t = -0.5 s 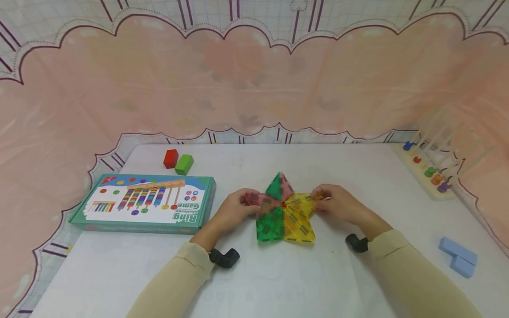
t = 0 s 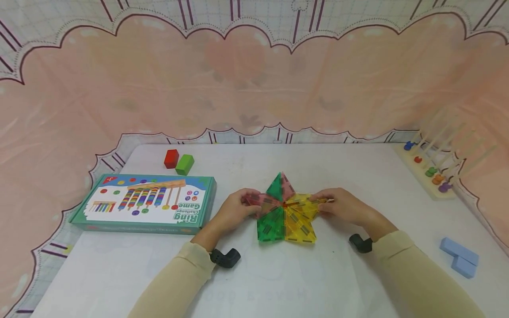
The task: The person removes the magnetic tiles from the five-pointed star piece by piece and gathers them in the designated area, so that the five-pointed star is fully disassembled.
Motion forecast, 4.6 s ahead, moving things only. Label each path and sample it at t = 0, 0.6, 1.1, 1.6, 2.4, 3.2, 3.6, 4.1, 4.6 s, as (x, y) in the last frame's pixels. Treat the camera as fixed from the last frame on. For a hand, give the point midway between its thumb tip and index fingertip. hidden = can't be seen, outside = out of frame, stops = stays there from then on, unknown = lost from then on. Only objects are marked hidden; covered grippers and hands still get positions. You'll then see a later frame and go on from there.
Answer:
yellow triangular tile: (307, 206) (336, 202) (353, 195) (363, 189) (382, 177) (388, 175) stops
right hand: (308, 204) (336, 187) (345, 187) (354, 182) (372, 176) (341, 180) (297, 199) (289, 199) (290, 201)

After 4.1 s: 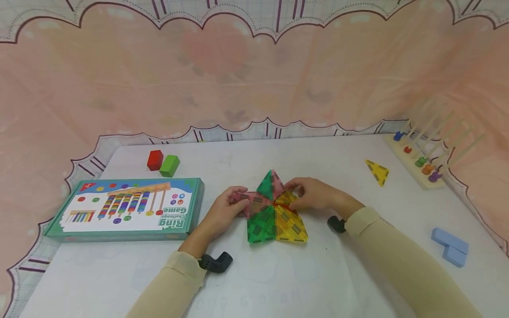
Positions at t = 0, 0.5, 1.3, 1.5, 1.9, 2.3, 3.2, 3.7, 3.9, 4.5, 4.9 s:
yellow triangular tile: (288, 198) (288, 199) (289, 198) (291, 196) (301, 189) (323, 182) (339, 181) (350, 178) (350, 180) (342, 188) (353, 178)
right hand: (280, 197) (280, 199) (281, 198) (281, 199) (291, 190) (311, 181) (336, 180) (347, 171) (351, 168) (339, 182) (348, 174)

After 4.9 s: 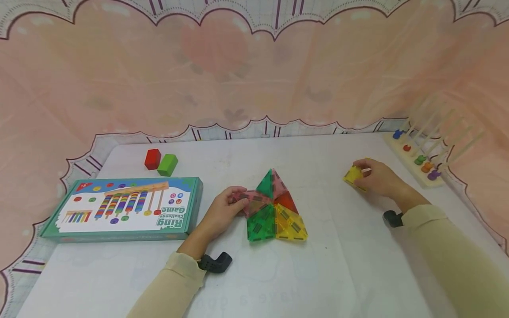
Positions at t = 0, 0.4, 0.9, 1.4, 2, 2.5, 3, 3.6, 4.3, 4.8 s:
yellow triangular tile: (294, 218) (294, 218) (294, 218) (294, 218) (294, 218) (297, 216) (296, 215) (329, 217) (394, 200) (396, 195)
right hand: (348, 173) (356, 169) (354, 171) (355, 167) (294, 213) (289, 214) (289, 215) (323, 216) (389, 200) (387, 194)

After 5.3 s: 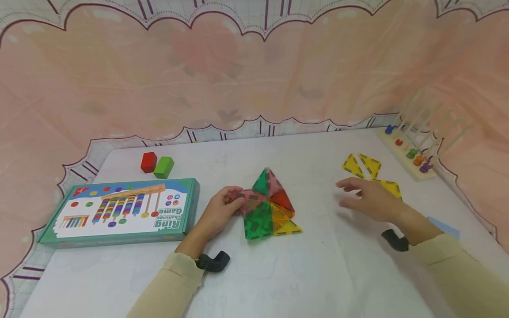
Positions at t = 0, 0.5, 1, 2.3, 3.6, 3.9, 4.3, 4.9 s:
yellow triangular tile: (284, 224) (284, 224) (282, 224) (363, 206) (373, 195) stops
right hand: (332, 195) (290, 227) (280, 229) (359, 206) (370, 197) (369, 197) (370, 196) (328, 191)

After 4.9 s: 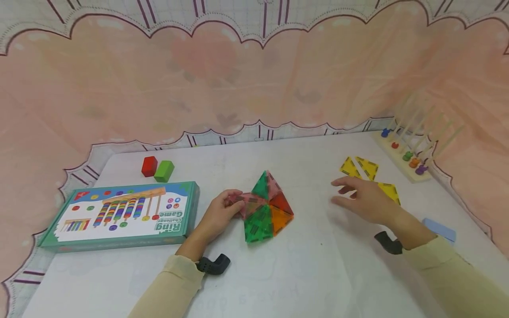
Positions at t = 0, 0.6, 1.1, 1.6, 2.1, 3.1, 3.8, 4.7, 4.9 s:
pink triangular tile: (273, 187) (273, 186) (278, 190) (281, 199) (281, 200) (337, 203) (337, 185) (333, 181) (342, 181)
right hand: (326, 192) (267, 183) (268, 182) (273, 192) (274, 193) (337, 192) (334, 170) (322, 183) (332, 185)

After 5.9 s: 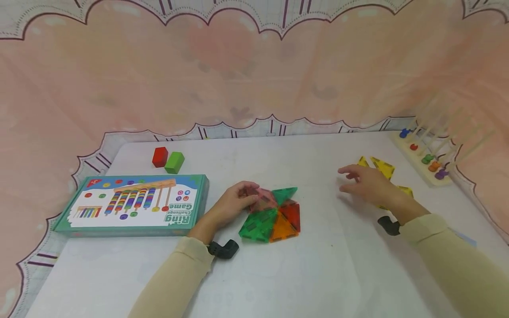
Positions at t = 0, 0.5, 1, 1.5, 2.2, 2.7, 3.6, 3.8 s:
pink triangular tile: (360, 183) (363, 185) (363, 184) (362, 186) (354, 185) (351, 180) (341, 177) (348, 182)
right hand: (336, 179) (363, 181) (357, 177) (357, 181) (343, 180) (338, 184) (320, 178) (295, 188)

